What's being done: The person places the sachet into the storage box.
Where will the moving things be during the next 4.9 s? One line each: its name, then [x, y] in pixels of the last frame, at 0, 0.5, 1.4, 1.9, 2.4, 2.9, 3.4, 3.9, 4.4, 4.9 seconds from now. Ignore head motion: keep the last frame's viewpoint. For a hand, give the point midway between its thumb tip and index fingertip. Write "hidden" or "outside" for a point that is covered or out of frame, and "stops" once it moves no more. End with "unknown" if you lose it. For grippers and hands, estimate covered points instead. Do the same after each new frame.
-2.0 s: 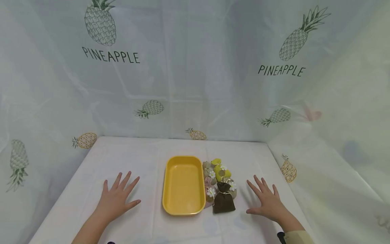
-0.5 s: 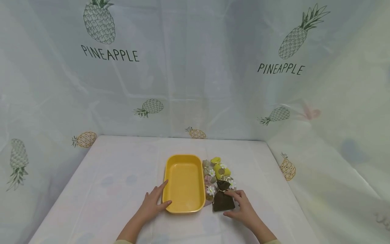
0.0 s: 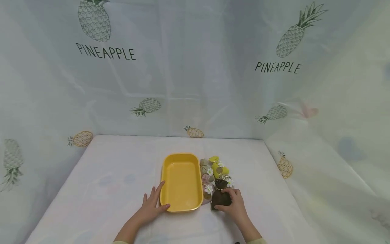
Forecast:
dark brown sachet: [221, 196] [221, 195] [223, 196] [224, 196] [224, 196] [228, 197] [233, 196] [225, 186] [208, 175] [192, 168]
right hand: [220, 203] [219, 202] [223, 201] [225, 201] [226, 201] [225, 203] [233, 203] [226, 191] [211, 178] [197, 168]

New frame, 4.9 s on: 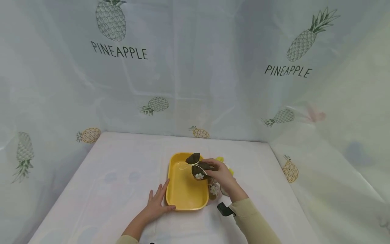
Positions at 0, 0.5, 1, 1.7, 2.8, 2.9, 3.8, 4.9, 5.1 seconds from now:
dark brown sachet: [199, 168] [190, 162] [184, 159] [179, 164] stops
right hand: [204, 168] [195, 161] [189, 158] [184, 163] [192, 162] [194, 163] [210, 182] [212, 194] [212, 195]

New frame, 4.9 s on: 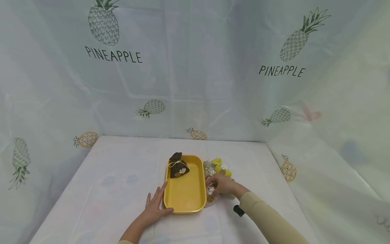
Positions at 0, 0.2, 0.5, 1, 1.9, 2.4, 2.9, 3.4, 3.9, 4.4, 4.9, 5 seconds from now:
pink sachet: [211, 192] [210, 192] [211, 193] [214, 193] [205, 172] [193, 165] stops
right hand: [209, 195] [210, 196] [211, 197] [217, 193] [207, 170] [197, 162] [194, 164] [195, 166] [197, 166] [199, 167] [207, 173] [209, 174]

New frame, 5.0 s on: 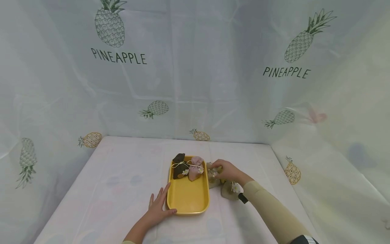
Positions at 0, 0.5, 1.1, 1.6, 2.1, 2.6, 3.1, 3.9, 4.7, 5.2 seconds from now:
beige sachet: [230, 190] [230, 190] [232, 190] [231, 189] [231, 192] [229, 190] [220, 182] [196, 180] [180, 177] [180, 176]
right hand: [213, 176] [222, 185] [231, 191] [232, 192] [232, 194] [230, 190] [220, 185] [195, 182] [179, 180] [178, 181]

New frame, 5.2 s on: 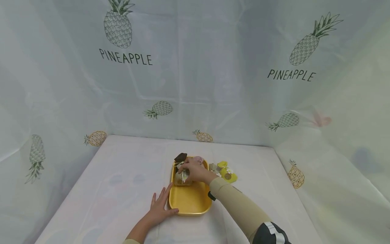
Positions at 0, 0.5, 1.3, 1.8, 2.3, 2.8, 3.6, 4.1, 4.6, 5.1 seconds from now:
yellow sachet: [227, 173] [227, 173] [227, 173] [227, 173] [228, 175] [230, 175] [234, 181] [231, 173] [214, 171] [201, 174]
right hand: [181, 181] [184, 182] [206, 174] [222, 174] [226, 177] [227, 177] [233, 182] [230, 175] [214, 173] [201, 177]

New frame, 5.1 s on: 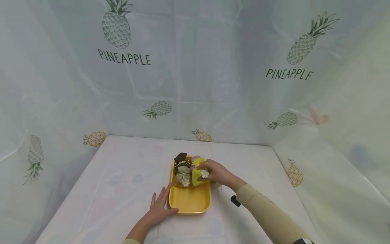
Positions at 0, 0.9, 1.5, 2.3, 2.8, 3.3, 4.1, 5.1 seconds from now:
beige sachet: [215, 185] [215, 185] [215, 185] [215, 185] [215, 185] [215, 173] [214, 175] [200, 173]
right hand: [200, 177] [199, 180] [199, 183] [209, 177] [213, 176] [212, 177] [219, 179] [207, 177]

